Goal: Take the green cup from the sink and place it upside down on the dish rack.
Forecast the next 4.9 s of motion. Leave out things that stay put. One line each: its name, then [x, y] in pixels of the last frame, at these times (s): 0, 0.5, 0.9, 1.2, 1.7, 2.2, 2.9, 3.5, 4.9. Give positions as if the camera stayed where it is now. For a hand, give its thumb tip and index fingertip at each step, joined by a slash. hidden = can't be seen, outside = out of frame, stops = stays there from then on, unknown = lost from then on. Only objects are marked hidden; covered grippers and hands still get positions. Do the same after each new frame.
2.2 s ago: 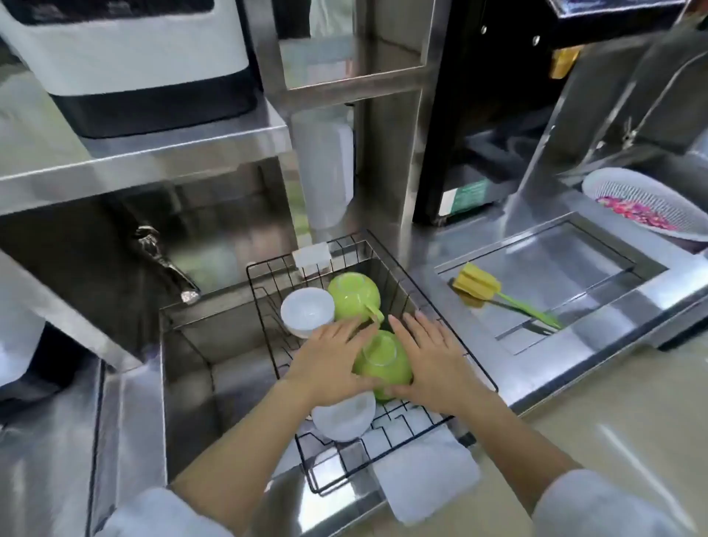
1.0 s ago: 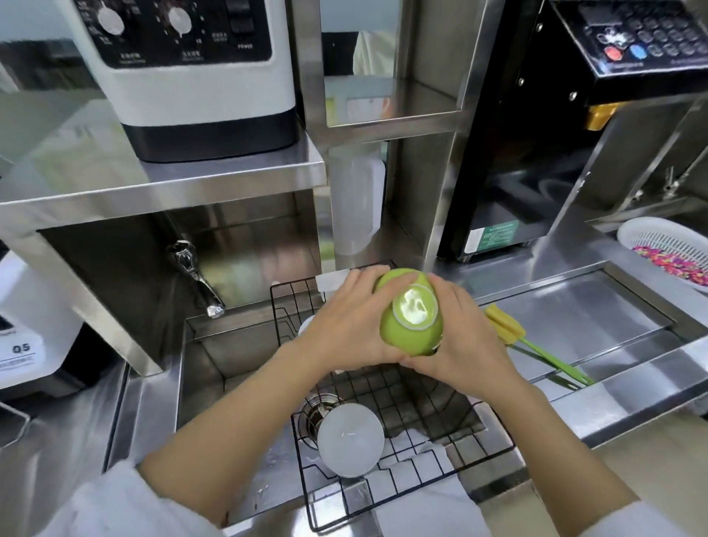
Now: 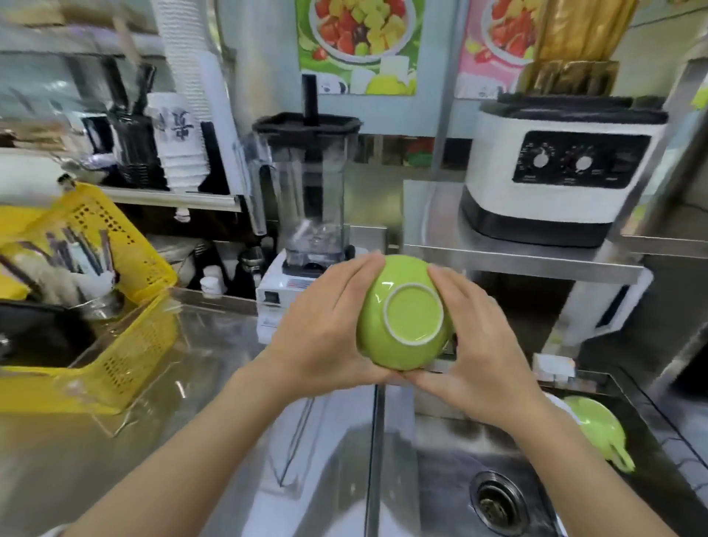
green ceramic cup: [404, 313] [219, 328] [208, 324] [210, 322] [200, 324] [192, 322] stops
green ceramic cup: [595, 427] [595, 427] [595, 427] [595, 427] [595, 427] [595, 427] [603, 425] [587, 435] [550, 350]
left hand: [416, 371]/[378, 264] [194, 362]/[190, 293] [183, 350]/[180, 296] [183, 344]/[178, 285] [172, 328]/[166, 274] [368, 335]/[367, 280] [608, 450]/[606, 396] [572, 450]/[600, 403] [539, 386]/[539, 312]
right hand: [392, 366]/[426, 270] [188, 369]/[202, 287] [173, 352]/[174, 297] [170, 346]/[188, 289] [170, 340]/[209, 277] [359, 345]/[392, 285] [619, 462]/[640, 428] [581, 453]/[625, 432] [527, 401]/[596, 339]

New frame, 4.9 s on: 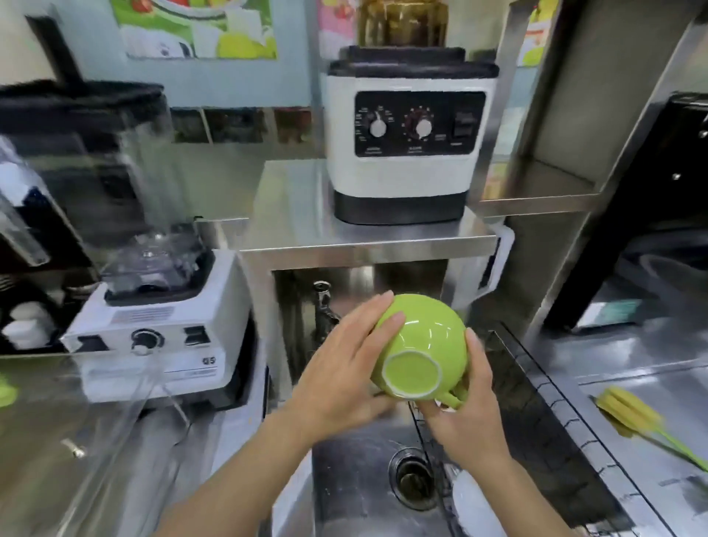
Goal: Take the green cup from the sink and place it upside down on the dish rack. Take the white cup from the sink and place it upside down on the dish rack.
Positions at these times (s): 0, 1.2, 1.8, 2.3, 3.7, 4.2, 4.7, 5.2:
green ceramic cup: [418, 347] [6, 440] [61, 411] [52, 420] stops
plain white cup: [436, 387] [436, 387] [436, 387] [436, 387] [451, 391] [451, 370] [328, 384] outside
left hand: [413, 388]/[399, 308] [22, 496]/[46, 383] [43, 463]/[90, 359] [136, 382]/[161, 308] [449, 418]/[459, 365] [472, 410]/[443, 340] [335, 435]/[323, 345] outside
right hand: [410, 398]/[459, 326] outside/[100, 389] [30, 458]/[120, 399] [112, 403]/[169, 318] [447, 418]/[451, 372] [456, 424]/[457, 337] [312, 453]/[333, 350] outside

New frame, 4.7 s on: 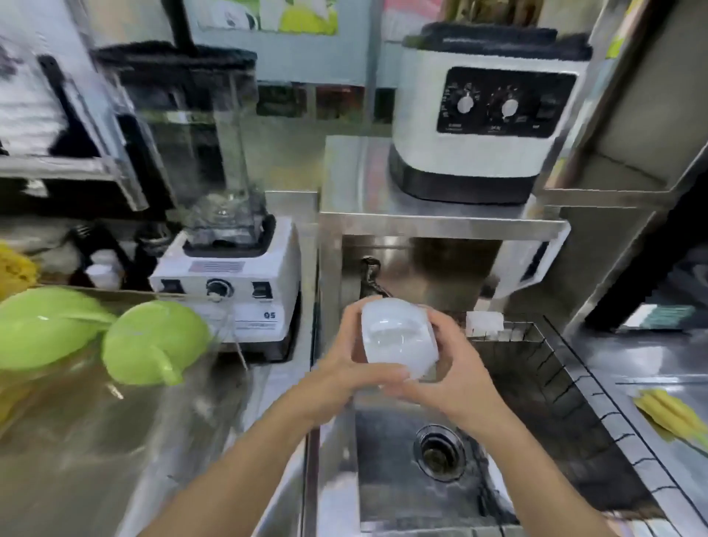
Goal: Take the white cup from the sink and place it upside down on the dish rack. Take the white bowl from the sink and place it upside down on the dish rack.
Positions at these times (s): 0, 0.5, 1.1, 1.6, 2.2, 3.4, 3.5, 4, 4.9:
plain white cup: [398, 339] [113, 339] outside outside outside stops
white gold-rimmed bowl-shaped cup: [498, 484] [498, 484] [498, 484] [498, 484] [498, 484] [498, 484] [498, 484] [510, 490] [547, 404]
left hand: [407, 381]/[391, 306] [114, 365]/[100, 291] outside outside outside [521, 493]/[523, 404] [516, 499]/[525, 410] [523, 507]/[536, 423] [517, 396]/[521, 391]
right hand: [382, 396]/[401, 310] [72, 398]/[121, 299] outside/[10, 359] outside outside/[31, 306] [518, 471]/[543, 402] [518, 502]/[533, 421] [515, 511]/[511, 444] [563, 387]/[540, 388]

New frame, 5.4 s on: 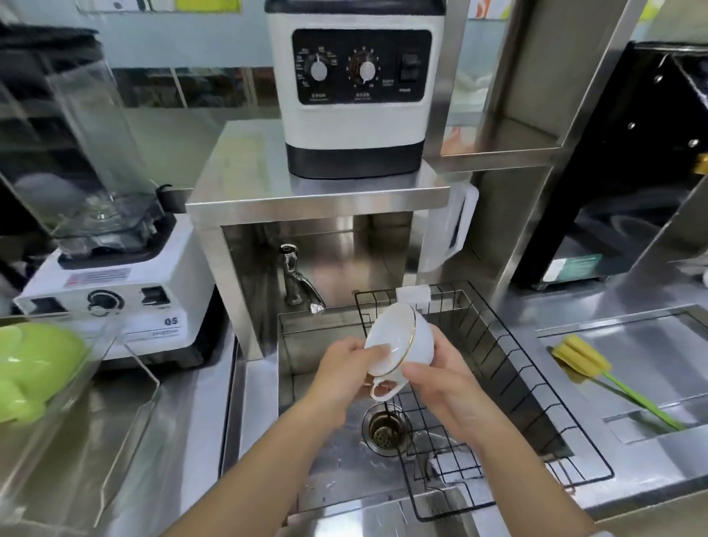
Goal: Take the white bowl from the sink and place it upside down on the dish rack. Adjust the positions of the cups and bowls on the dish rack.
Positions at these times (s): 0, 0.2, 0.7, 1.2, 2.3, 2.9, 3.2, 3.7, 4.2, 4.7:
white gold-rimmed bowl-shaped cup: [399, 343] [344, 347] [133, 390] outside outside outside outside outside outside outside
left hand: [390, 348]/[381, 355] [316, 316]/[307, 324] [151, 394]/[154, 333] outside outside outside outside outside outside outside
right hand: [400, 375]/[392, 324] [341, 384]/[344, 322] [125, 454]/[179, 327] outside outside outside [13, 414]/outside [21, 419]/outside [26, 443]/[30, 422] [16, 444]/[18, 427]

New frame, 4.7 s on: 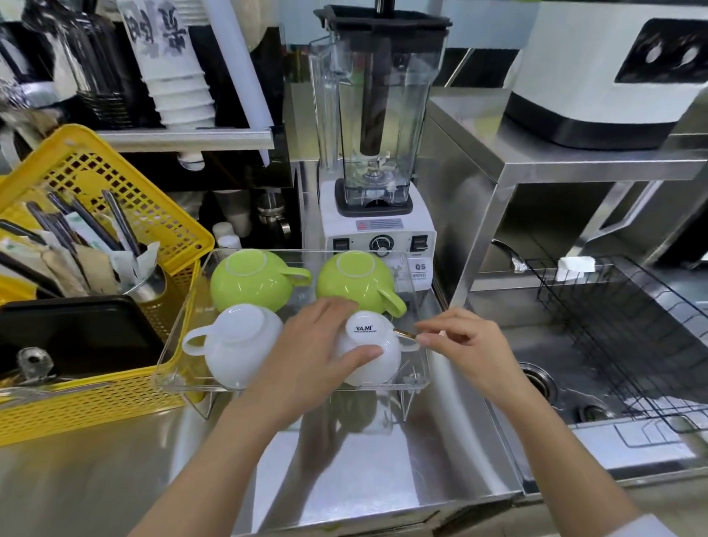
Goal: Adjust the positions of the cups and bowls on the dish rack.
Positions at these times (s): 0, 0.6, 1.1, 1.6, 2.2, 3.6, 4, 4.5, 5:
green ceramic cup: [251, 280] [251, 280] [251, 280] [251, 280] [250, 284] [213, 286] stops
green ceramic cup: [356, 281] [358, 285] [353, 284] [352, 284] [338, 284] [323, 290] [334, 283] stops
plain white cup: [242, 344] [242, 344] [242, 344] [242, 344] [242, 344] [233, 350] [241, 346] [227, 317] [233, 285]
white gold-rimmed bowl-shaped cup: [368, 348] [350, 352] stops
left hand: [379, 341]/[363, 301] [360, 293]/[363, 241] [354, 288]/[350, 248] [352, 291]/[346, 248] [264, 269]/[260, 231] [269, 337]/[273, 284] [259, 373]/[272, 305] [259, 332]/[237, 264] [228, 263]/[237, 250]
right hand: [415, 337]/[411, 326] [392, 311]/[397, 300] [406, 284]/[411, 293] [406, 279]/[402, 278] [343, 258]/[339, 251] [290, 259]/[295, 252] [249, 361]/[253, 306] [245, 367]/[234, 263] [253, 319]/[239, 244]

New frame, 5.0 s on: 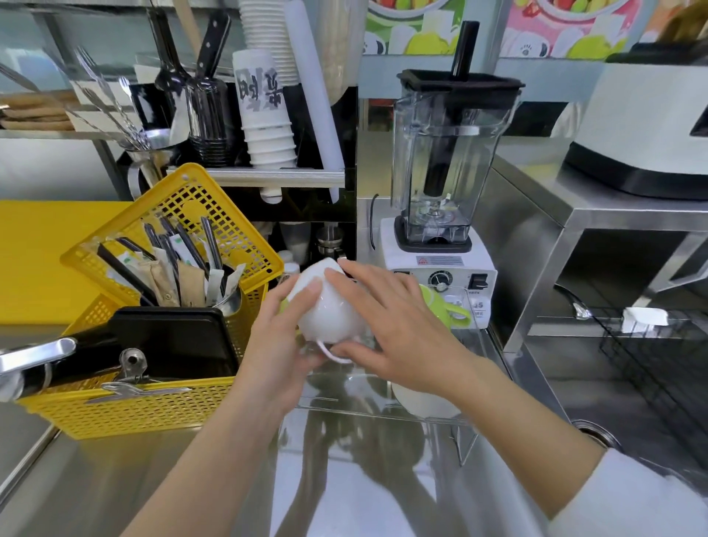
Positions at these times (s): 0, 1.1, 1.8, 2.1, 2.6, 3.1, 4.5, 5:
green ceramic cup: [284, 306] [284, 306] [284, 306] [284, 306] [284, 306] [284, 306] [303, 307] [302, 306]
plain white cup: [327, 304] [312, 328] [314, 360] [316, 361] [317, 361] [319, 362] [341, 364] [341, 364]
left hand: [321, 285]/[320, 275] [330, 369]/[308, 284] [323, 387]/[317, 324] [324, 387]/[315, 324] [322, 389]/[311, 334] [325, 391]/[308, 335] [306, 325]/[305, 290] [305, 332]/[330, 287]
right hand: [333, 339]/[328, 269] [351, 334]/[360, 330] [346, 357]/[347, 344] [351, 354]/[349, 343] [350, 357]/[350, 347] [352, 355]/[352, 347] [377, 353]/[376, 348] [342, 371]/[348, 324]

